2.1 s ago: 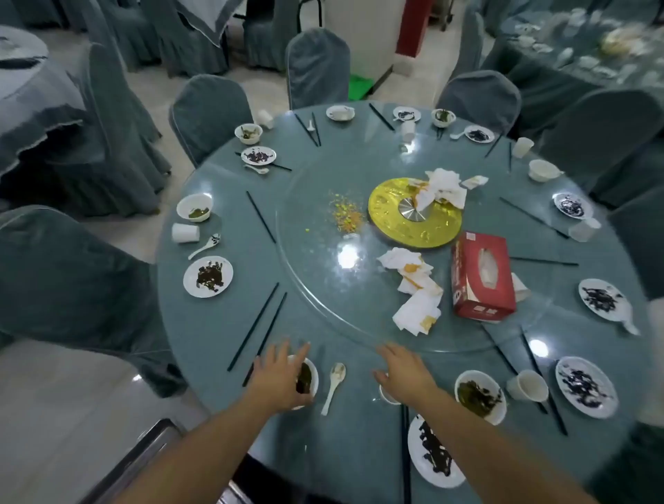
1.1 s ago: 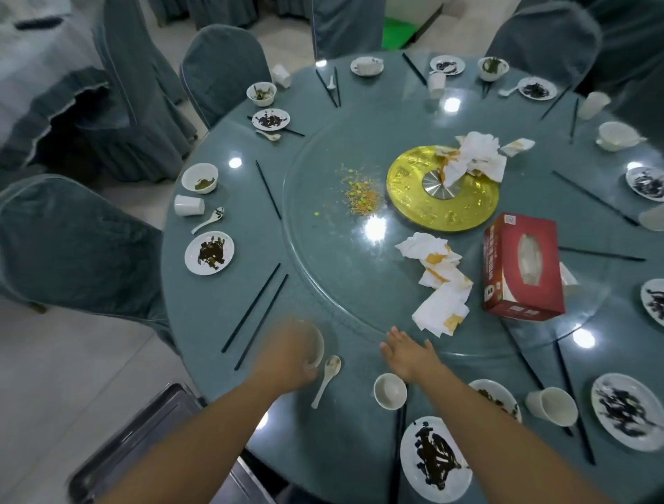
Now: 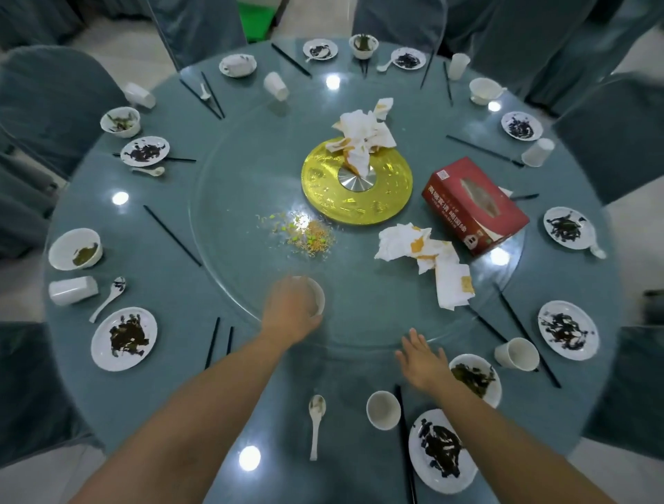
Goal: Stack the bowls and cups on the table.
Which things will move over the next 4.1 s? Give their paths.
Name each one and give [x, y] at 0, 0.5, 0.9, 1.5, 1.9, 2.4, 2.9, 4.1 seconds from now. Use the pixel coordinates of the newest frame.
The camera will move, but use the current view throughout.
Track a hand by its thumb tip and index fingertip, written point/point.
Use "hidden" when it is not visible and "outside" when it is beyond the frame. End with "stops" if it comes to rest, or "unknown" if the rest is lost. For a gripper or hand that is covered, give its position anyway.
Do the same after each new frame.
white bowl with dark and green leftovers: [301, 299] [342, 319] stops
small white cup: [383, 409] [383, 409] [382, 408] [399, 322] [382, 328] [362, 335] stops
white plate with dark sauce: [442, 450] [442, 450] [442, 450] [442, 450] [442, 450] [442, 450] [447, 451] [378, 321]
left hand: [319, 316]/[303, 278] [348, 353]/[353, 333] [340, 371]/[351, 338] [336, 375]/[348, 339] [320, 375]/[333, 336] [348, 414]/[355, 399] [377, 397]/[391, 374] [338, 393]/[355, 360]
right hand: [398, 351]/[405, 336] [392, 362]/[393, 343] [388, 427]/[373, 382] [389, 335]/[401, 303] [375, 340]/[388, 307] [461, 412]/[463, 425] [481, 448]/[483, 458] [404, 353]/[398, 351]

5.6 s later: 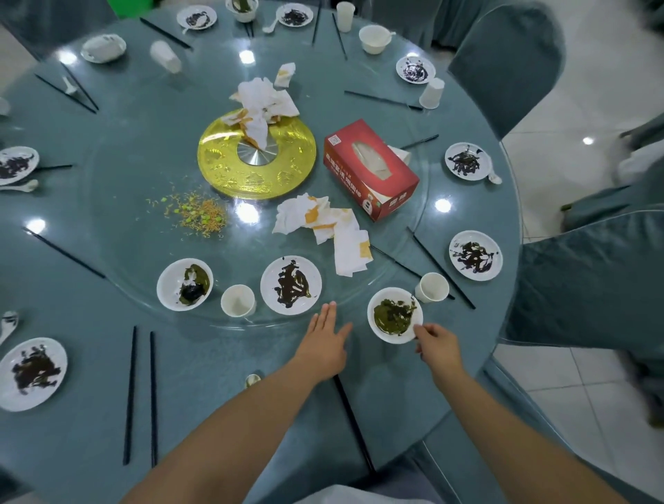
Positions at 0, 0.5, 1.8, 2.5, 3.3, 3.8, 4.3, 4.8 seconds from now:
white bowl with green leftovers: [395, 315] [287, 269] [115, 244] stops
stained crumpled napkins: [329, 228] [329, 228] [329, 228] [329, 228] [329, 228] [329, 228] [329, 228] [239, 251]
left hand: [338, 346]/[347, 320] [268, 358]/[264, 369] [258, 365]/[259, 357] [284, 370]/[288, 356] [308, 353]/[310, 340] [307, 348]/[312, 319] [275, 350]/[271, 318] [259, 306]/[262, 292]
right hand: [416, 328]/[413, 334] [309, 277]/[307, 286] [348, 293]/[344, 292] [381, 302]/[370, 277] [345, 313]/[336, 310] [360, 296]/[355, 299] [344, 310]/[335, 290] [332, 314]/[322, 307]

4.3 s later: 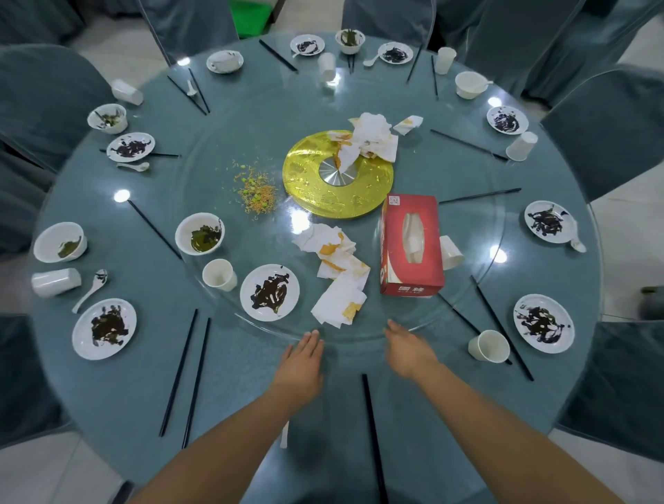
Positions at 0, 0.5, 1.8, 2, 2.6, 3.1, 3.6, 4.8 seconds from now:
stained crumpled napkins: [336, 272] [317, 269] [336, 279] [338, 240] [345, 229] stops
pair of black chopsticks: [375, 439] [375, 439] [375, 439] [375, 439] [375, 439] [375, 446] [358, 420] [323, 348]
pair of black chopsticks: [188, 377] [188, 377] [188, 377] [188, 377] [188, 377] [188, 377] [186, 372] [201, 376]
left hand: [317, 367]/[319, 334] [312, 321]/[316, 307] [336, 281]/[348, 259] [332, 238]/[343, 217] [322, 304]/[331, 294] [285, 392]/[288, 382] [207, 393]/[199, 377] [201, 409]/[196, 411]
right hand: [393, 346]/[386, 323] [380, 347]/[370, 336] [383, 338]/[380, 328] [386, 338]/[383, 328] [385, 366]/[386, 369] [370, 425]/[376, 423] [352, 406]/[354, 411] [317, 350]/[321, 355]

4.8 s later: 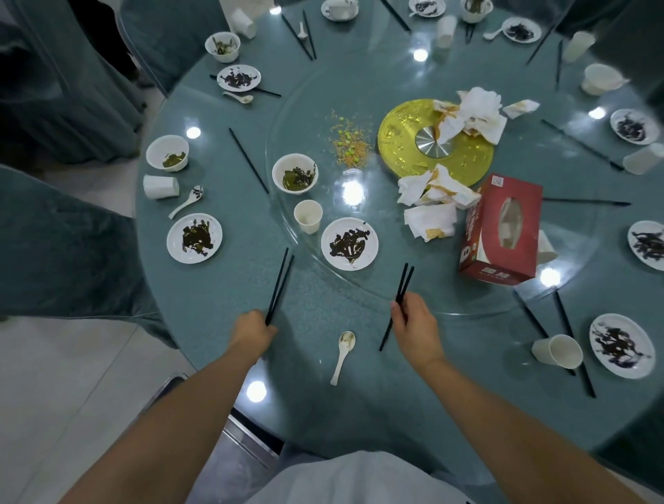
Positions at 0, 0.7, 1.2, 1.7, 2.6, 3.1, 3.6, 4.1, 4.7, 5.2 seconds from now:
stained crumpled napkins: [434, 201] [434, 201] [434, 201] [434, 201] [434, 201] [434, 198] [438, 173] [439, 162] stops
pair of black chopsticks: [397, 306] [390, 334] [413, 336] [413, 322] [402, 258] [405, 250] [406, 249] [410, 245] [419, 237] [425, 252]
pair of black chopsticks: [274, 301] [342, 319] [402, 332] [405, 321] [395, 261] [398, 252] [399, 250] [400, 245] [407, 238] [416, 250]
left hand: [270, 329]/[265, 330] [342, 347]/[334, 346] [398, 357]/[393, 357] [403, 341]/[396, 341] [361, 297]/[364, 304] [398, 285]/[403, 278] [403, 276]/[407, 269] [413, 277]/[413, 272] [432, 297]/[427, 286] [456, 345]/[456, 330]
right hand: [394, 304]/[397, 310] [391, 318]/[393, 326] [414, 324]/[411, 329] [409, 311]/[411, 319] [393, 249]/[402, 254] [415, 232]/[417, 234] [423, 208]/[424, 194] [455, 189]/[450, 179] [487, 267]/[493, 256] [548, 344]/[567, 318]

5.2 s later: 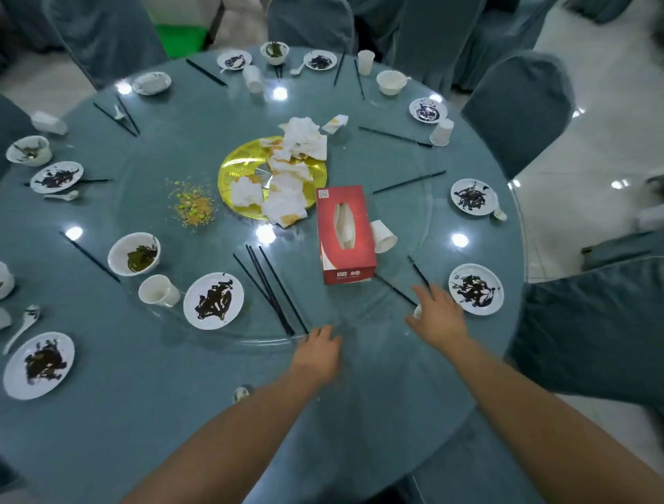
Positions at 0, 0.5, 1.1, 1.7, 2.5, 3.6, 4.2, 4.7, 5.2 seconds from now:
small white cup: [421, 312] [404, 322] [327, 313] [186, 299] [191, 316] [200, 308] stops
white ceramic spoon: [242, 395] [242, 395] [242, 395] [242, 395] [242, 395] [230, 431] [207, 384] [284, 339] [339, 323]
left hand: [335, 356]/[336, 339] [309, 360]/[311, 346] [271, 370]/[279, 340] [207, 374]/[212, 348] [207, 359]/[204, 328] [233, 452]/[237, 443] [235, 398]/[227, 402] [272, 357]/[276, 359] [297, 361]/[300, 347]
right hand: [408, 318]/[416, 289] [398, 333]/[406, 311] [319, 321]/[328, 292] [201, 312]/[193, 277] [218, 324]/[199, 304] [264, 379]/[264, 369] [233, 384]/[236, 391] [301, 335]/[309, 341] [349, 324]/[356, 329]

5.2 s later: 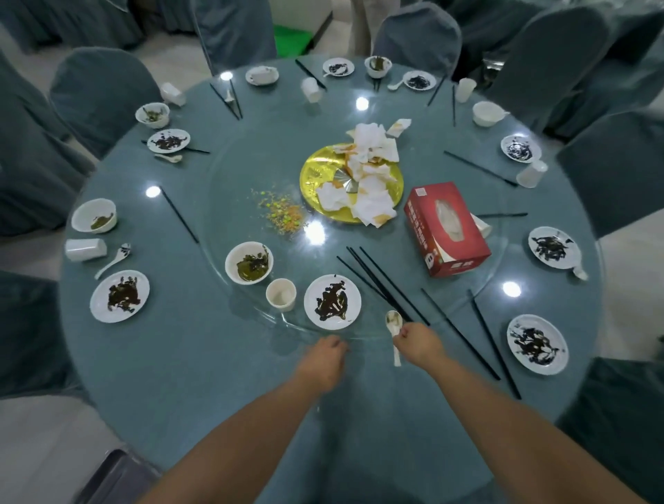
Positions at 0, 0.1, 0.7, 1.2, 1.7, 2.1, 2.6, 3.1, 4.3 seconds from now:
pair of black chopsticks: [385, 288] [385, 288] [378, 255] [396, 272] stops
pair of black chopsticks: [372, 289] [372, 289] [375, 255] [379, 276] stops
white ceramic spoon: [395, 335] [388, 322] [377, 278] [371, 297] [344, 299] stops
pair of black chopsticks: [478, 339] [478, 339] [478, 339] [478, 339] [478, 339] [478, 339] [470, 333] [461, 344] [447, 382]
left hand: [340, 359]/[344, 346] [343, 361]/[348, 342] [328, 366]/[335, 335] [318, 360]/[325, 331] [338, 356]/[350, 338] [398, 354]/[413, 336] [422, 361]/[430, 333] [418, 358]/[423, 342] [356, 387]/[363, 372]
right hand: [398, 338]/[405, 345] [391, 327]/[399, 333] [379, 283]/[384, 290] [377, 303]/[383, 312] [418, 314]/[420, 324] [518, 363]/[513, 370] [485, 364]/[497, 362] [482, 387]/[487, 384] [448, 425]/[454, 431]

